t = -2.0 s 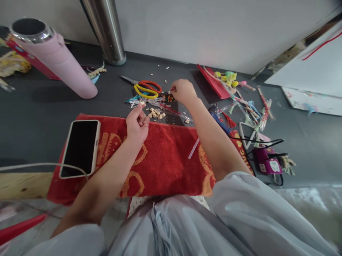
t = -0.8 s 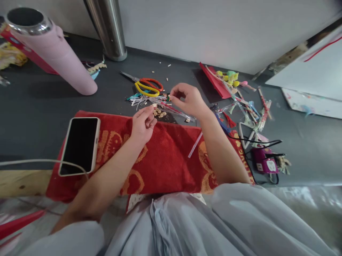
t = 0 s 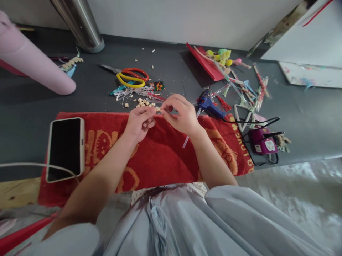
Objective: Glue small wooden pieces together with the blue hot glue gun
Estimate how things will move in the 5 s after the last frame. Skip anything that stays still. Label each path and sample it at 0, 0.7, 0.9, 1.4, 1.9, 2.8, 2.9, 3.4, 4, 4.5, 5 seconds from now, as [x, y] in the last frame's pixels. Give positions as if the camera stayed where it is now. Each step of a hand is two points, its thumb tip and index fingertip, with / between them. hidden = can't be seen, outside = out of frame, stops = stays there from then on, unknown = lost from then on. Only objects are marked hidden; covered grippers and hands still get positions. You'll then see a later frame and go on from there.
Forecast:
left hand: [159, 109]/[152, 115] [162, 109]/[156, 112] [162, 109]/[156, 112] [163, 109]/[157, 112] [164, 109]/[157, 112] [163, 112]/[159, 113] [163, 111]/[159, 113] [164, 110]/[160, 115] stops

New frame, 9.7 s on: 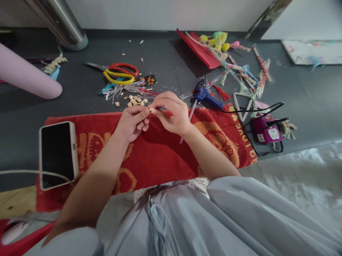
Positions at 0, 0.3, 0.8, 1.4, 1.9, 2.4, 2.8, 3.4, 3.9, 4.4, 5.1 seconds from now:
small wooden piece assembly: [151, 110] [149, 112] [148, 116] [147, 115] [149, 115] [149, 117] [149, 117] [149, 107] stops
left hand: [155, 109]/[149, 115] [152, 112]/[149, 114] [148, 116]/[148, 118] [146, 115]/[147, 120] [147, 115]/[149, 119] [148, 116]/[149, 121] [148, 116]/[149, 121] [150, 109]/[149, 105] [154, 107]/[149, 109] [154, 109]/[147, 112] [153, 105]/[145, 111]
right hand: [153, 111]/[149, 109] [150, 113]/[144, 108] [148, 118]/[143, 112] [149, 118]/[144, 111] [149, 119]/[145, 111] [149, 120]/[144, 114] [148, 119]/[144, 114] [149, 112]/[147, 104] stops

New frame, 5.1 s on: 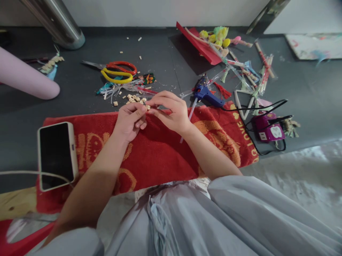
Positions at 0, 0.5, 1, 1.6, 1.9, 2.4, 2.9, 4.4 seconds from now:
small wooden piece assembly: [148, 107] [146, 114] [147, 118] [146, 115] [147, 116] [148, 116] [146, 113] [144, 101]
left hand: [151, 104]/[144, 111] [148, 111]/[147, 114] [146, 117]/[144, 122] [148, 116]/[143, 121] [148, 111]/[146, 118] [147, 116]/[148, 119] [147, 109]/[148, 116] [145, 100]/[137, 108]
right hand: [149, 111]/[145, 105] [145, 116]/[141, 109] [144, 122]/[141, 115] [143, 120]/[141, 110] [144, 120]/[143, 113] [145, 120]/[143, 113] [143, 118]/[141, 109] [190, 89]/[185, 88]

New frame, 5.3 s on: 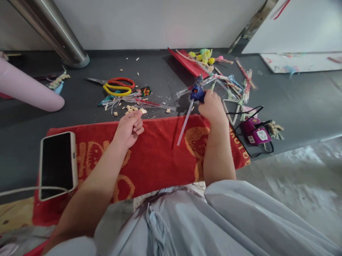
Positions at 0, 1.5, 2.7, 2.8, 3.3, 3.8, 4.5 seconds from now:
blue hot glue gun: [198, 92] [177, 93] [189, 83] [193, 85] [176, 86] [163, 100] [162, 101]
small wooden piece assembly: [143, 111] [148, 116] [149, 116] [146, 113] [139, 109] [133, 107] [133, 107]
left hand: [146, 111]/[136, 119] [149, 115]/[151, 111] [149, 115]/[150, 114] [146, 112]/[146, 113] [137, 105]/[136, 113] [132, 101]/[129, 114] [134, 104]/[129, 116]
right hand: [201, 104]/[201, 94] [178, 105]/[177, 96] [178, 92]/[180, 90] [181, 91]/[184, 89] [169, 96]/[170, 106] [163, 107]/[167, 119] [162, 108]/[167, 119]

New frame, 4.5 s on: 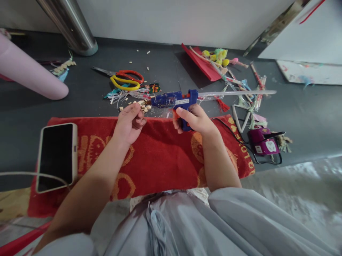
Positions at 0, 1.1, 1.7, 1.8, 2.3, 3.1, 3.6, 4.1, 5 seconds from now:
blue hot glue gun: [178, 101] [179, 100] [179, 100] [178, 100] [180, 100] [179, 100] [180, 100] [181, 100] [196, 104]
right hand: [175, 108]/[176, 120] [175, 108]/[177, 121] [176, 108]/[178, 121] [176, 108]/[178, 121] [176, 107]/[178, 121] [176, 108]/[178, 121] [176, 107]/[178, 121] [177, 107]/[180, 119] [208, 115]/[201, 103]

